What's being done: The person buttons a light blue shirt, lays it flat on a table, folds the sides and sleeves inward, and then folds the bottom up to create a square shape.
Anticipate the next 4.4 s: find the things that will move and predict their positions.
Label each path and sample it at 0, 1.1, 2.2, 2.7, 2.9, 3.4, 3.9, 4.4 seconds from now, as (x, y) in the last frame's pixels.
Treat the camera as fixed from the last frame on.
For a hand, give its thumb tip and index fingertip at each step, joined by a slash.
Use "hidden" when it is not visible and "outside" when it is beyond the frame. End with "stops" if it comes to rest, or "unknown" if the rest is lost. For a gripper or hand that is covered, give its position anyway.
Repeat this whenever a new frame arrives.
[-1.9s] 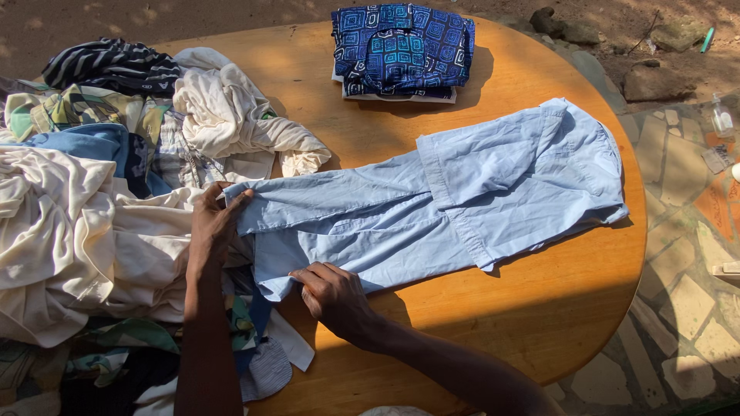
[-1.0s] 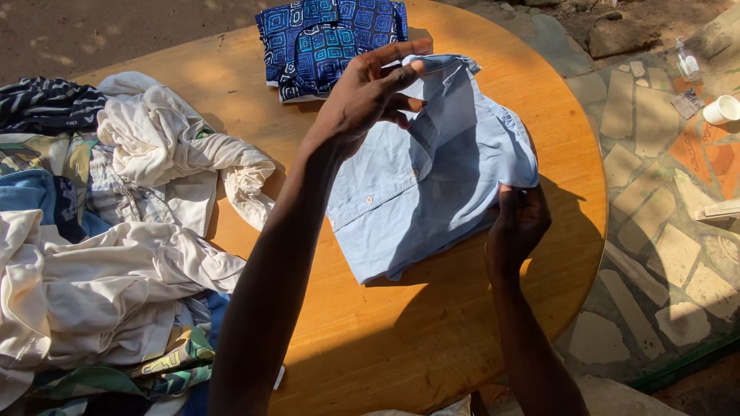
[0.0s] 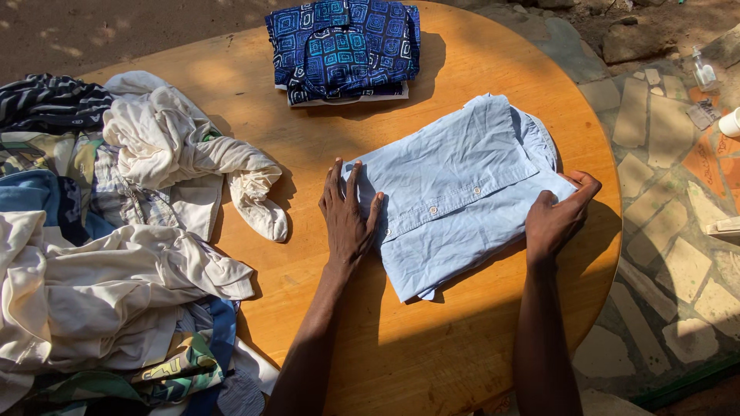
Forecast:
light blue button-up shirt: (453, 194) (393, 205) (399, 202) (391, 202) (393, 200) (389, 204) (388, 185) (389, 183)
left hand: (380, 195)/(357, 164) (364, 225)/(339, 195) (367, 225)/(335, 193) (355, 215)/(305, 193) (355, 216)/(304, 195) (355, 215)/(303, 190) (344, 222)/(315, 196) (349, 222)/(315, 198)
right hand: (551, 195)/(571, 177) (358, 227)/(353, 190) (386, 161)/(379, 129) (345, 172)/(341, 139) (321, 202)/(309, 173) (368, 153)/(369, 116) (334, 236)/(329, 191) (443, 176)/(457, 140)

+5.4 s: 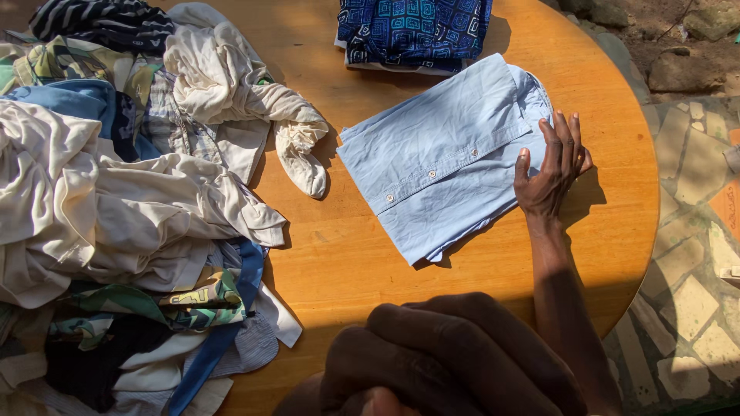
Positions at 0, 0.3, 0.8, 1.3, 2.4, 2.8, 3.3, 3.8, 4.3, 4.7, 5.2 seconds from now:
light blue button-up shirt: (445, 158) (451, 167) (436, 192) (444, 223) (457, 184) (450, 187) (448, 182) (444, 186) (441, 182) (420, 214) (407, 199)
left hand: (455, 376)/(515, 396) (374, 183)/(387, 165) (351, 276)/(363, 222) (358, 266)/(353, 259) (409, 141)/(388, 118) (445, 167)/(444, 140) (444, 162)/(425, 127) (384, 237)/(392, 205) (372, 189)/(369, 176) (342, 145)/(330, 138) (359, 187)/(342, 184)
right hand: (516, 149)/(534, 126) (417, 238)/(429, 220) (425, 282)/(422, 269) (504, 291)/(495, 290) (514, 157)/(534, 143) (443, 181)/(448, 148) (467, 166)/(480, 137) (487, 252)/(488, 216) (517, 207)/(517, 192) (492, 157)/(502, 145) (475, 183)/(489, 182)

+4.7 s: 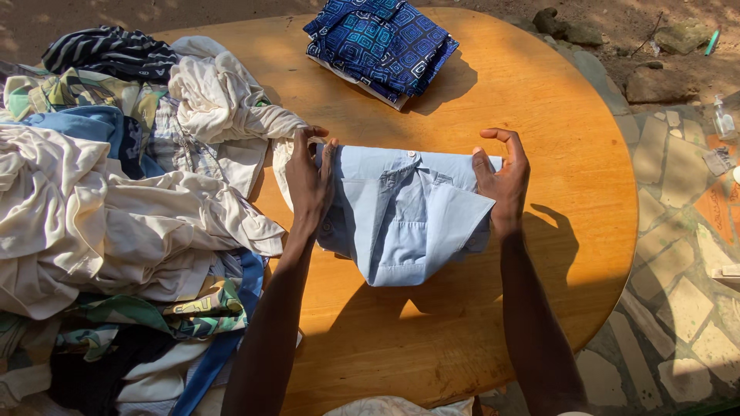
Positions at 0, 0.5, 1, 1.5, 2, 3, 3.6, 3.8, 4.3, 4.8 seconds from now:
light blue button-up shirt: (407, 208) (394, 194) (390, 182) (381, 207) (370, 209) (373, 197) stops
left hand: (331, 141)/(319, 135) (347, 182)/(331, 179) (364, 191)/(349, 174) (330, 194)/(318, 196) (300, 163)/(302, 158) (343, 162)/(336, 153) (356, 229)/(360, 207) (365, 222)/(367, 208) (377, 215)/(367, 204) (361, 227)/(373, 204)
right hand: (475, 152)/(485, 140) (460, 178)/(473, 177) (418, 201)/(436, 196) (427, 192)/(436, 196) (439, 172)/(444, 174) (388, 163)/(399, 149) (406, 207)/(391, 199) (398, 218)/(391, 213) (385, 225)/(392, 216) (393, 217)/(385, 211)

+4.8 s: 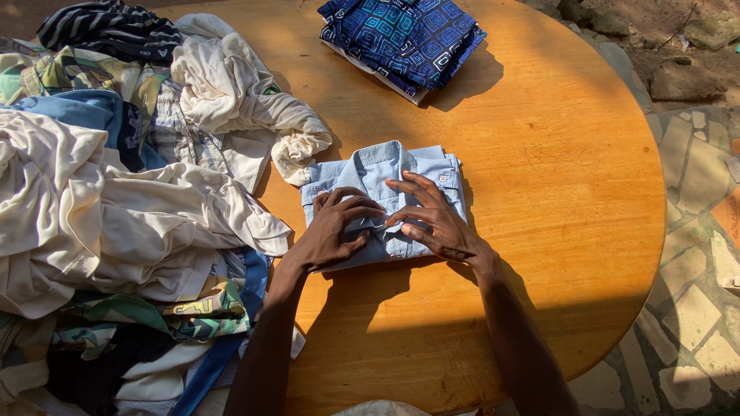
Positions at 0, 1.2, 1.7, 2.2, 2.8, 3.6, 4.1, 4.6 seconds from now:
light blue button-up shirt: (384, 207) (387, 200) (387, 204) (390, 206) (388, 202) (403, 223) (470, 203) (485, 218)
left hand: (366, 241)/(380, 216) (385, 217)/(377, 197) (351, 208)/(365, 180) (345, 176)/(345, 161) (378, 186)/(360, 154) (342, 231)/(314, 207) (402, 196)/(383, 191) (447, 219)/(432, 228)
right hand: (401, 233)/(393, 226) (391, 229)/(394, 212) (389, 222)/(394, 215) (380, 218)/(394, 216) (385, 215)/(386, 172) (460, 220)/(482, 210) (535, 211)/(543, 218) (522, 225)/(540, 218)

